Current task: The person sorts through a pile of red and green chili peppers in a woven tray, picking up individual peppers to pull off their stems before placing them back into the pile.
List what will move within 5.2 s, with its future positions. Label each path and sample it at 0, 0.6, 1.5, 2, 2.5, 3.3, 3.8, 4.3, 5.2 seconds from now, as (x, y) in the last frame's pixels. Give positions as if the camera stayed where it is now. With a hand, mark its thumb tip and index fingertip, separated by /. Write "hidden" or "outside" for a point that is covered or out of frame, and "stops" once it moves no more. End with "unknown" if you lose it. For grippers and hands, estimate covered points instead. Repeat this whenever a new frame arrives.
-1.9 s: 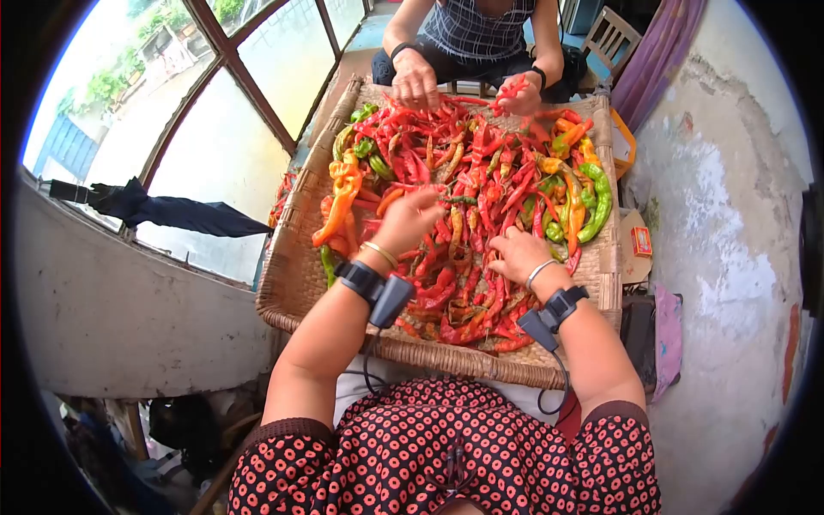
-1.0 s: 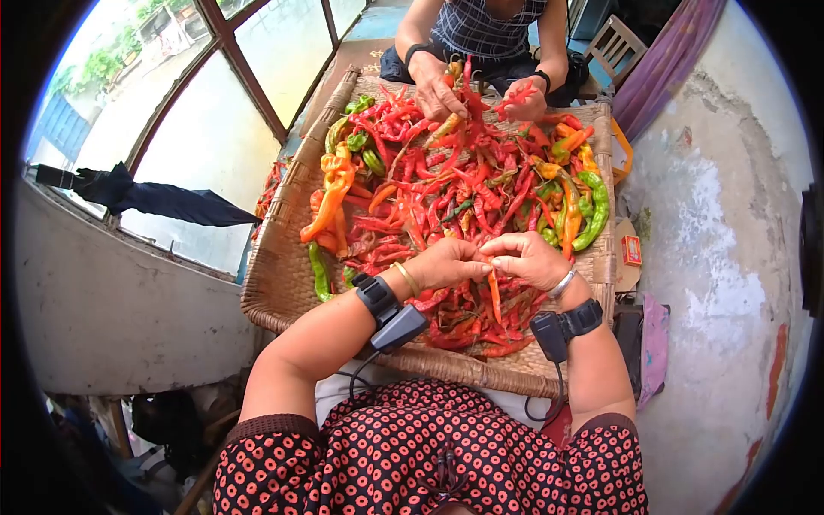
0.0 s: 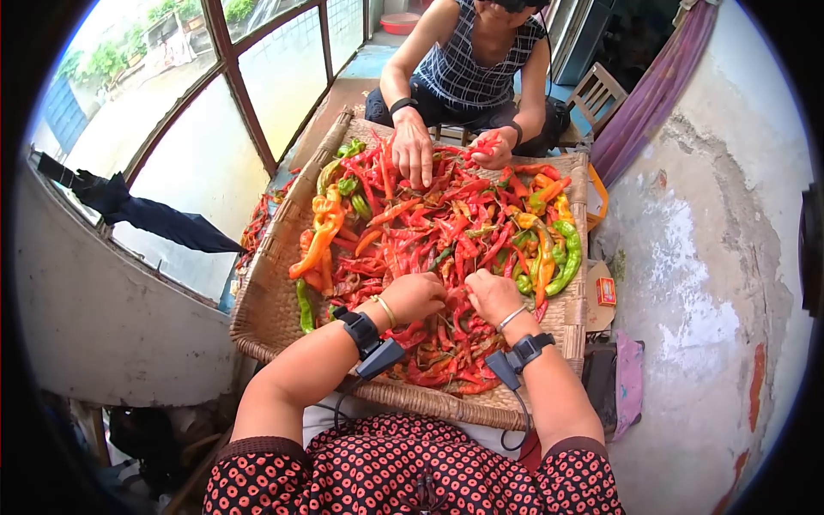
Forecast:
long red chili pepper: hidden hidden (458, 296) (416, 252) hidden hidden hidden hidden hidden
left hand: (440, 306)/(442, 296) (449, 285)/(442, 295) (449, 289)/(451, 287) (405, 227)/(411, 234) (406, 275)/(402, 250) (439, 340)/(438, 331) (415, 235)/(419, 240) (425, 303)/(435, 292) (408, 254)/(412, 250)
right hand: (472, 294)/(473, 286) (501, 257)/(494, 252) (477, 281)/(475, 281) (476, 289)/(474, 282) (479, 305)/(480, 300) (473, 310)/(472, 307) (459, 303)/(458, 302) (440, 349)/(442, 341) (464, 334)/(464, 332)

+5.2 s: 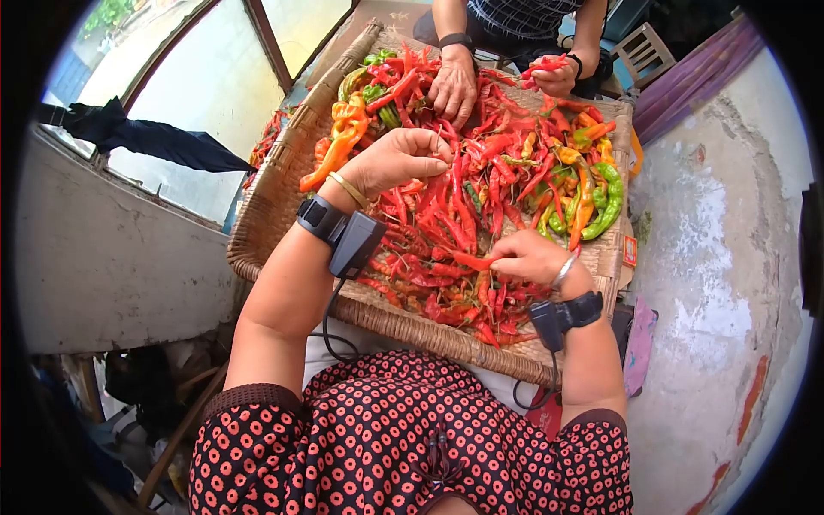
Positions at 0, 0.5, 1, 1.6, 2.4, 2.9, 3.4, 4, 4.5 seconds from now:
plump orange-red chili pepper: (471, 261) (484, 221) (491, 201) (408, 124) stops
left hand: (446, 166)/(451, 163) (474, 230)/(493, 212) (473, 228)/(473, 212) (441, 198)/(431, 189) (448, 225)/(455, 212) (450, 231)/(466, 213) (462, 233)/(476, 218) (442, 190)/(439, 179) (479, 223)/(485, 215)
right hand: (496, 269)/(495, 266) (503, 223)/(496, 233) (500, 213)/(496, 229) (471, 253)/(466, 234) (471, 252)/(468, 239) (469, 249)/(464, 239) (482, 239)/(478, 244) (477, 246)/(488, 240) (490, 235)/(488, 231)

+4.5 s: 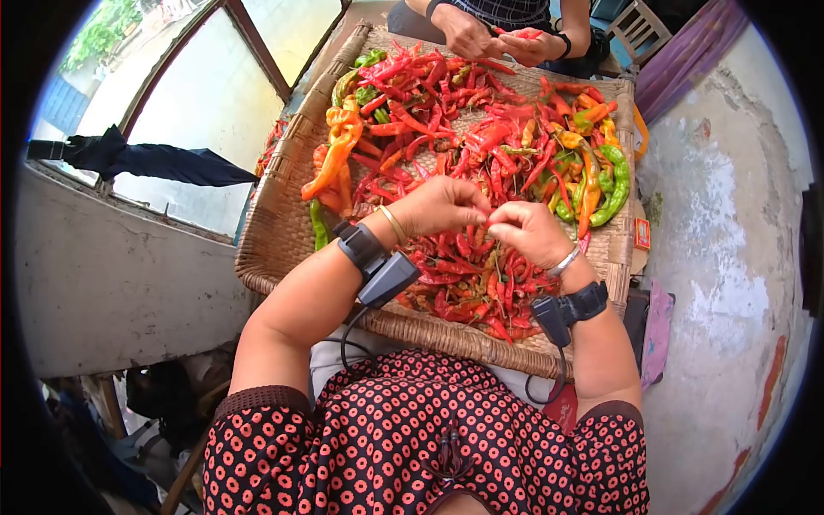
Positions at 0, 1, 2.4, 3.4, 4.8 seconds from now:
left hand: (481, 217)/(487, 209) (463, 219)/(471, 208) (458, 173)/(459, 165) (434, 159)/(432, 144) (429, 218)/(442, 203)
right hand: (493, 229)/(491, 225) (494, 212)/(488, 213) (518, 235)/(521, 234) (519, 203)/(517, 179) (479, 258)/(460, 236)

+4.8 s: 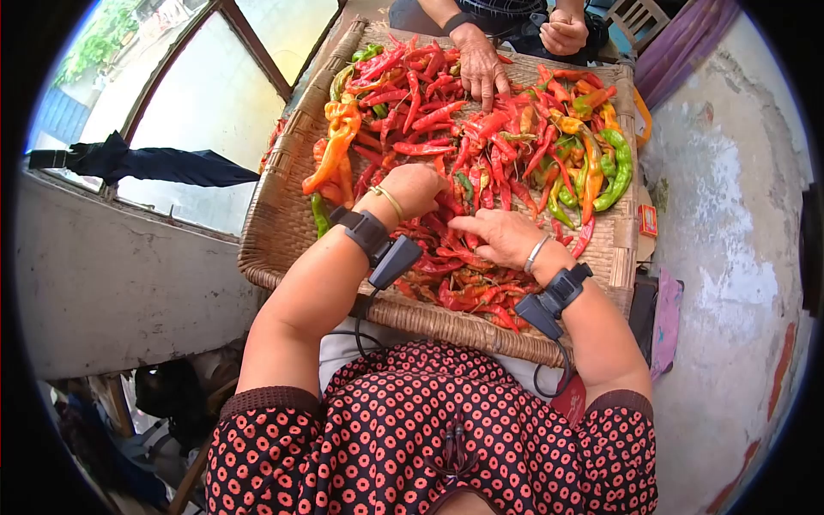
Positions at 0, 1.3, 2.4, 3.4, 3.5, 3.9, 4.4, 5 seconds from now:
tapered red chili pepper: hidden (509, 204) (482, 173) hidden hidden hidden hidden hidden
left hand: (430, 207)/(443, 192) (486, 200)/(494, 175) (471, 179)/(475, 183) (446, 173)/(435, 170) (455, 202)/(438, 194) (433, 156)/(428, 162) (468, 220)/(469, 204) (407, 113)/(407, 116)
right hand: (482, 246)/(461, 224) (533, 189)/(529, 190) (518, 201)/(512, 196) (493, 226)/(495, 216) (498, 226)/(500, 216) (523, 216)/(522, 210) (511, 201)/(509, 197) (518, 182)/(516, 182)

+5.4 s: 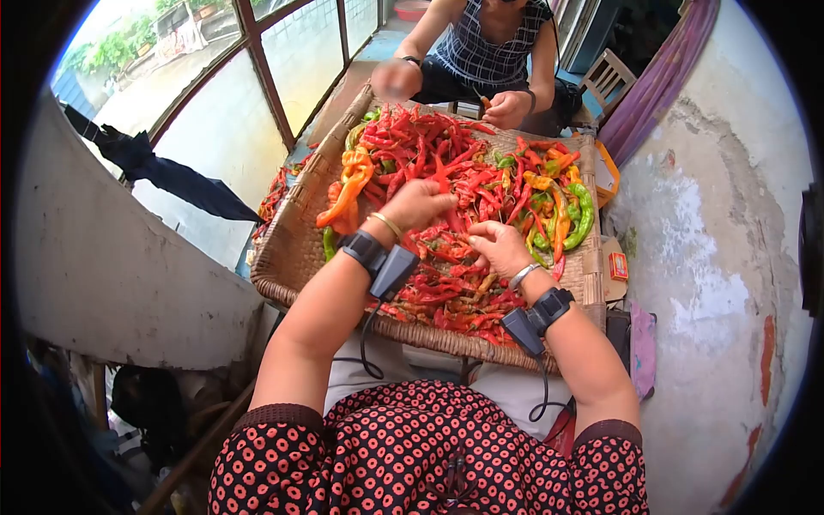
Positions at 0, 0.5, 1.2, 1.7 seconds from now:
left hand: (454, 200)/(451, 211) (401, 252)/(404, 241) (404, 237)/(404, 233) (412, 224)/(412, 219)
right hand: (470, 238)/(469, 235) (479, 253)/(477, 251) stops

